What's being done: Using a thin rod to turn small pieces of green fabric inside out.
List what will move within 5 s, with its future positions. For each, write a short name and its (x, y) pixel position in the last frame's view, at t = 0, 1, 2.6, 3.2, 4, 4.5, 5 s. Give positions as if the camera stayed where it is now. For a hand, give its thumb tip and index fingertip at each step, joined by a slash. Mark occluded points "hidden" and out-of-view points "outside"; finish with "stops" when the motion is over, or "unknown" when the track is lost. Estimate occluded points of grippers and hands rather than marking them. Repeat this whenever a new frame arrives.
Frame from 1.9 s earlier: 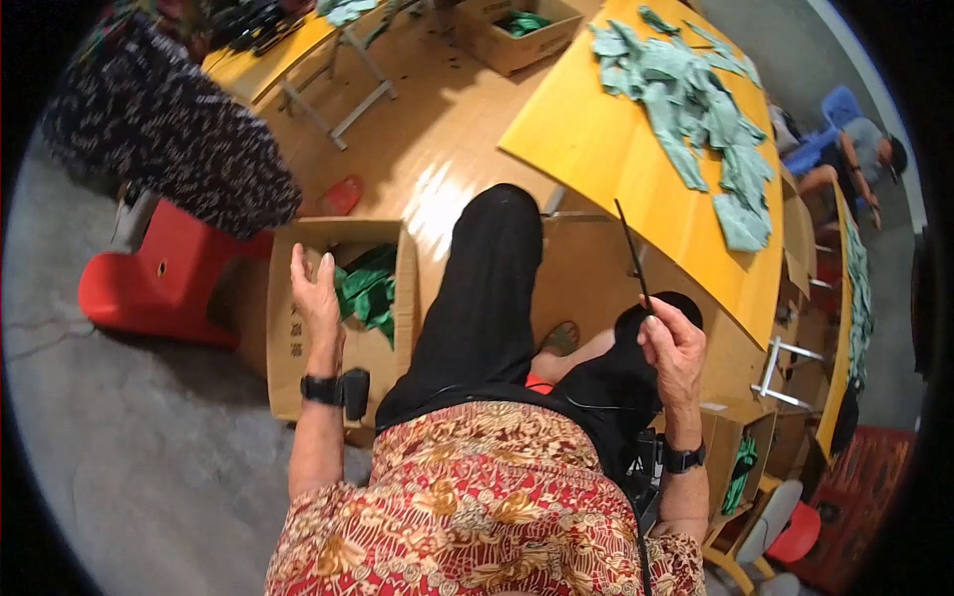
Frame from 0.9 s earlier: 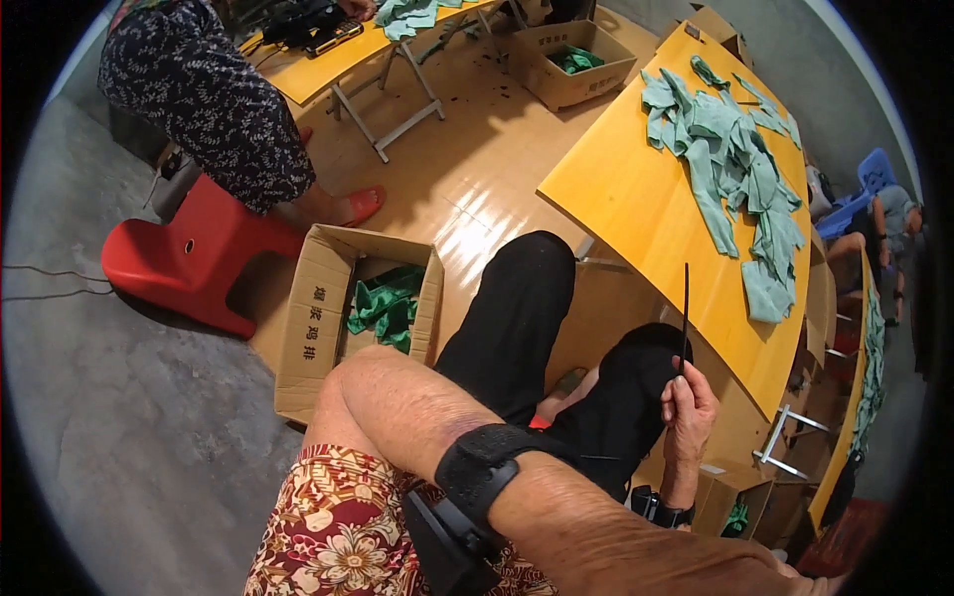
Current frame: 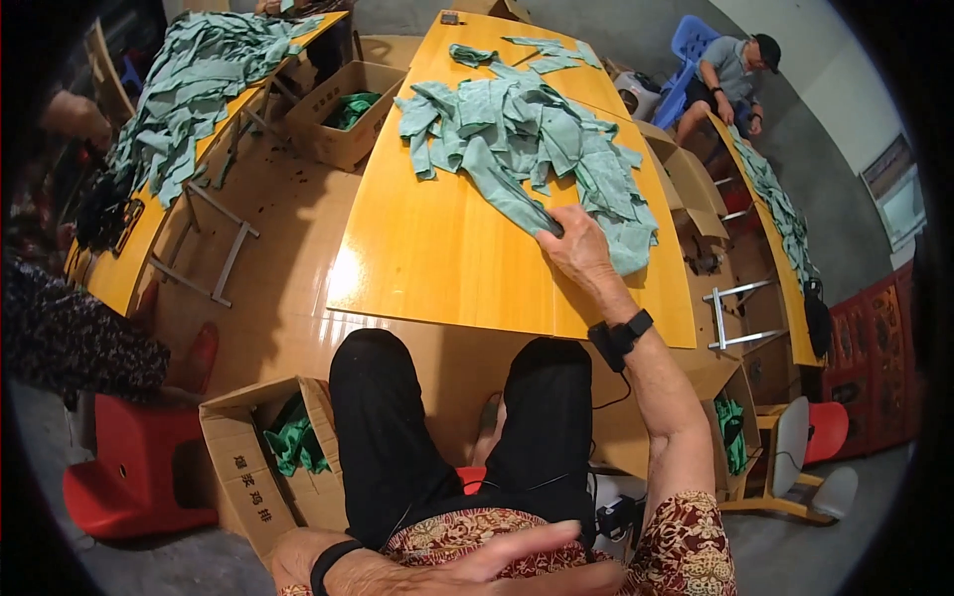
thin black rod: (543, 283) (527, 362) (495, 356) (505, 341) (507, 336) (512, 326) (516, 331)
green fabric piece: (511, 197) (470, 392) (506, 417) (510, 418) (492, 413) (497, 394) (497, 400)
left hand: outside (455, 363)/(464, 338) (501, 391)/(497, 397) (492, 403)/(488, 401) (483, 401)/(484, 401) (491, 392)/(488, 390) (493, 396)/(481, 378)
right hand: (546, 232)/(553, 215) (518, 432)/(515, 421) (501, 422)/(520, 421) (509, 403)/(508, 404) (501, 408)/(502, 405) (503, 397)/(506, 394) (503, 399)/(502, 394)

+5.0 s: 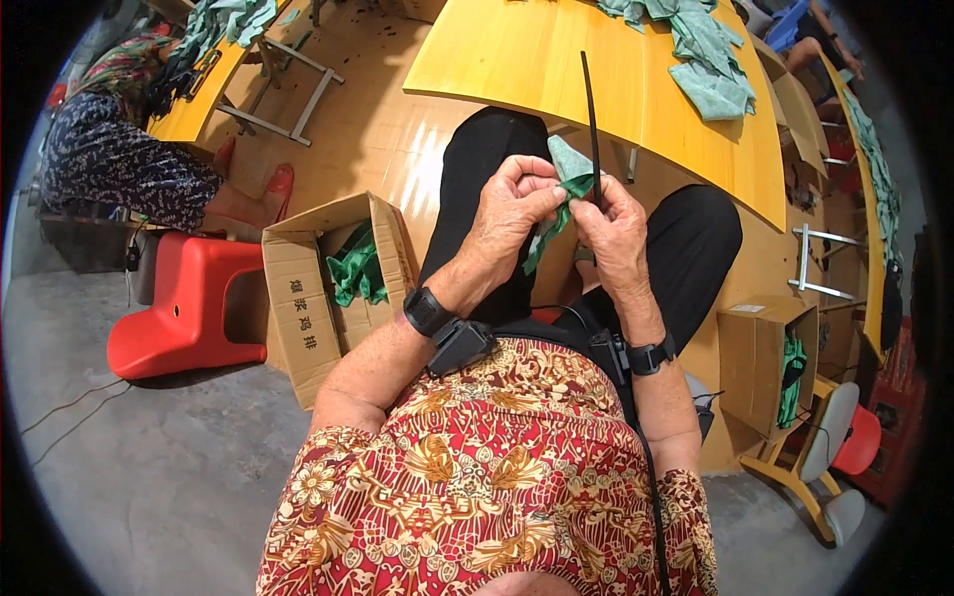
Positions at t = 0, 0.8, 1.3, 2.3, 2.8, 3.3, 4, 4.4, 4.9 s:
thin black rod: (593, 128) (553, 158) (578, 132) (501, 194) (566, 142) (606, 129) (604, 132) (600, 128) (581, 136)
green fabric piece: (565, 189) (565, 206) (568, 229) (572, 201) (558, 214) (562, 178) (570, 199) (568, 181) (562, 196)
left hand: (562, 194)/(552, 175) (555, 208)/(555, 199) (556, 209)/(559, 207) (559, 211)/(556, 202) (550, 200)/(552, 200) (562, 201)/(557, 202) (567, 207)/(561, 194) (558, 198)/(556, 184) (548, 192)/(552, 194)
right hand: (573, 202)/(573, 197) (576, 207)/(582, 201) (579, 207)/(584, 215) (573, 221)/(571, 204) (580, 205)/(588, 209) (581, 198)/(584, 201) (581, 206)/(580, 209) (580, 202)/(580, 200) (577, 199)/(579, 199)

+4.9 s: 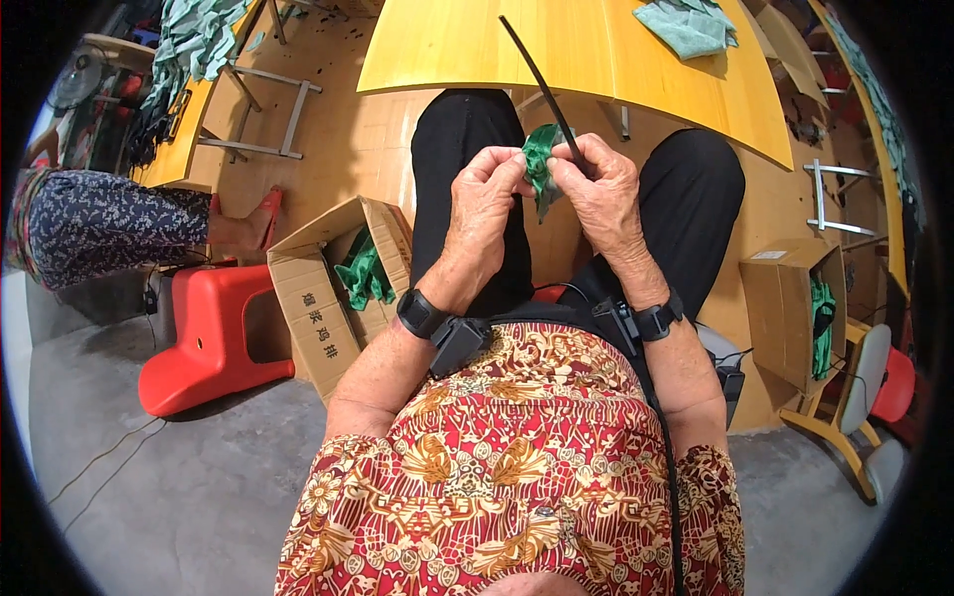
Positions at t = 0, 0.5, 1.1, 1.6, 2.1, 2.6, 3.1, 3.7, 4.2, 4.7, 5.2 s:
thin black rod: (547, 94) (560, 89) (581, 82) (570, 82) (558, 83) (581, 77) (564, 87) (569, 81) (561, 84) (573, 87) (570, 83)
green fabric piece: (540, 161) (547, 156) (547, 143) (537, 164) (541, 157) (555, 155) (522, 147) (536, 155) (541, 158) (544, 165) (547, 175)
left hand: (524, 159)/(529, 160) (540, 169)/(545, 171) (540, 174)/(539, 174) (532, 162)/(524, 155) (530, 162)/(523, 138) (540, 171)/(535, 157) (517, 159)/(503, 131) (525, 163)/(524, 154) (526, 167)/(536, 167) (533, 176)/(545, 178) (539, 188)/(547, 196)

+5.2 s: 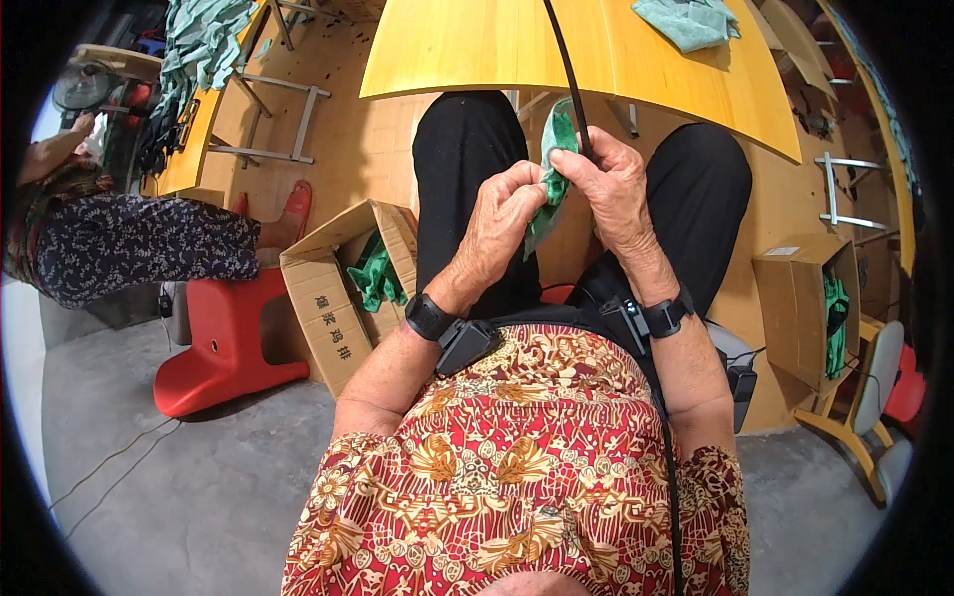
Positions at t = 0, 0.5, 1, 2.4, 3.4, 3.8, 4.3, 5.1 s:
thin black rod: (572, 82) (552, 84) (555, 169) (559, 180) (554, 185) (534, 166) (517, 170) (527, 162)
green fabric piece: (553, 176) (543, 199) (459, 168) (491, 165) (507, 130) (460, 104) (497, 109) (482, 107)
left hand: (546, 189)/(555, 197) (537, 178)/(558, 174) (439, 137)/(462, 140) (459, 138)/(482, 138) (446, 123)/(470, 150) (475, 112)/(447, 87) (437, 126)/(441, 102) (450, 99)/(454, 76)
right hand: (558, 153)/(562, 162) (549, 150)/(555, 165) (617, 214)/(607, 192) (623, 220)/(615, 198) (594, 217)/(582, 200) (576, 210)/(562, 185) (564, 215)/(542, 185) (562, 201)/(544, 168)

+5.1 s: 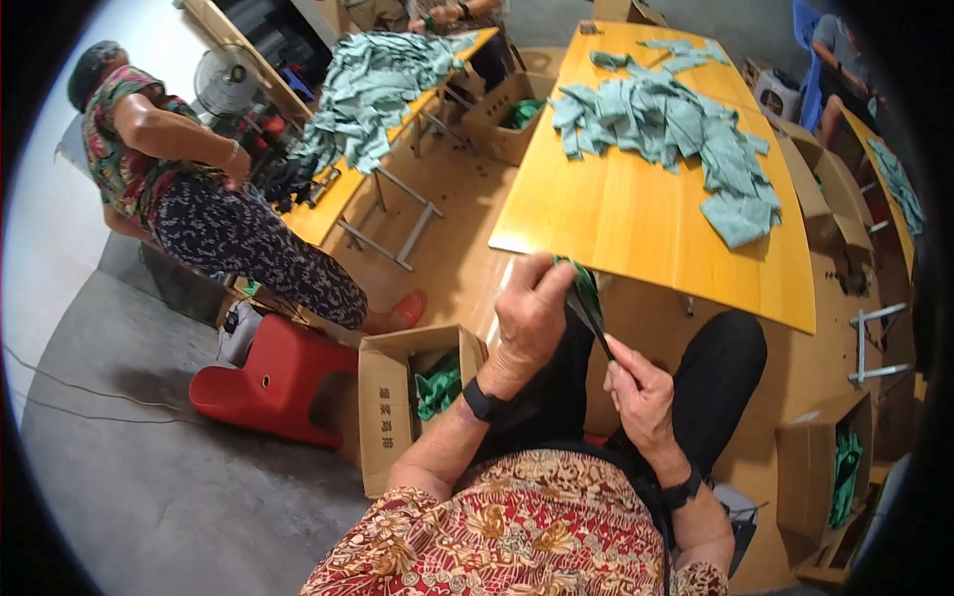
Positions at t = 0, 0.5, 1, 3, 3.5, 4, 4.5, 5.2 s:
thin black rod: (599, 331) (591, 330) (589, 335) (684, 320) (652, 247) (627, 303) (618, 233) (602, 333)
green fabric piece: (581, 288) (579, 288) (573, 287) (550, 281) (601, 314) (565, 306) (587, 316) (560, 317)
left hand: (562, 275)/(570, 262) (547, 267)/(547, 264) (540, 267)/(540, 268) (547, 291)/(541, 275) (588, 336)/(589, 318) (545, 297)/(556, 291) (577, 297)/(588, 277) (547, 282)/(556, 284)
right hand: (617, 363)/(610, 338) (611, 381)/(608, 348) (614, 384)/(608, 356) (658, 363)/(649, 354) (614, 304)/(616, 301) (645, 360)/(640, 345) (616, 310)/(616, 307) (641, 380)/(634, 348)

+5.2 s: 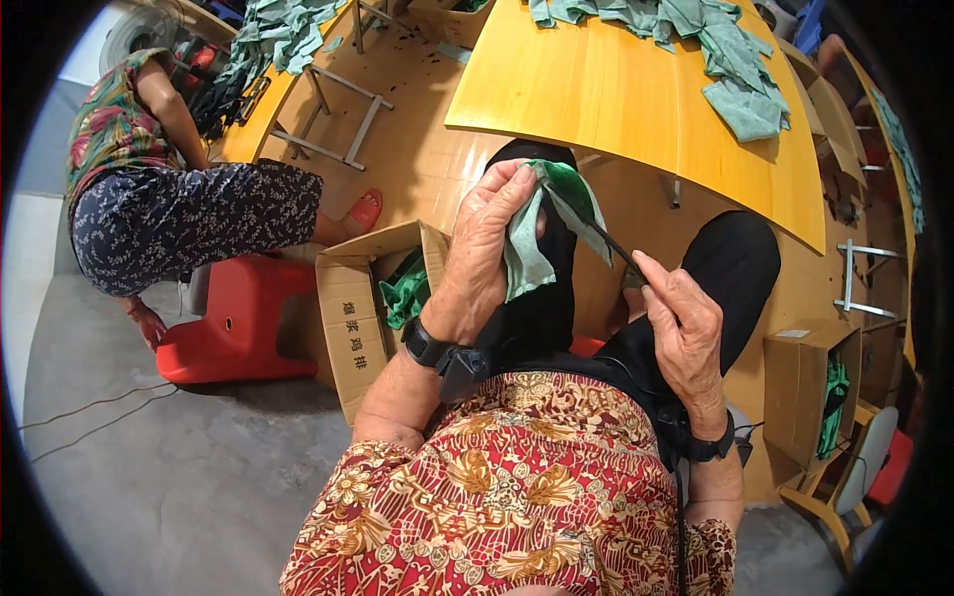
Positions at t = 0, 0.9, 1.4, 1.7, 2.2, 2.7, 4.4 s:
thin black rod: (599, 232) (624, 215) (637, 177) (639, 166) (685, 125) (675, 106) (631, 151)
green fabric piece: (546, 213) (583, 180) (590, 122) (592, 112) (656, 63) (635, 34) (583, 73)
left hand: (526, 168)/(536, 170) (565, 152)/(561, 153) (589, 118)/(571, 101) (589, 104)/(575, 82) (664, 76)/(635, 62) (610, 6)/(619, 15) (556, 48)/(552, 43)
right hand: (648, 293)/(642, 255) (655, 259)/(648, 220) (673, 232)/(661, 192) (684, 218)/(671, 182) (717, 173)/(699, 141) (709, 157)/(697, 118) (683, 206)/(664, 189)

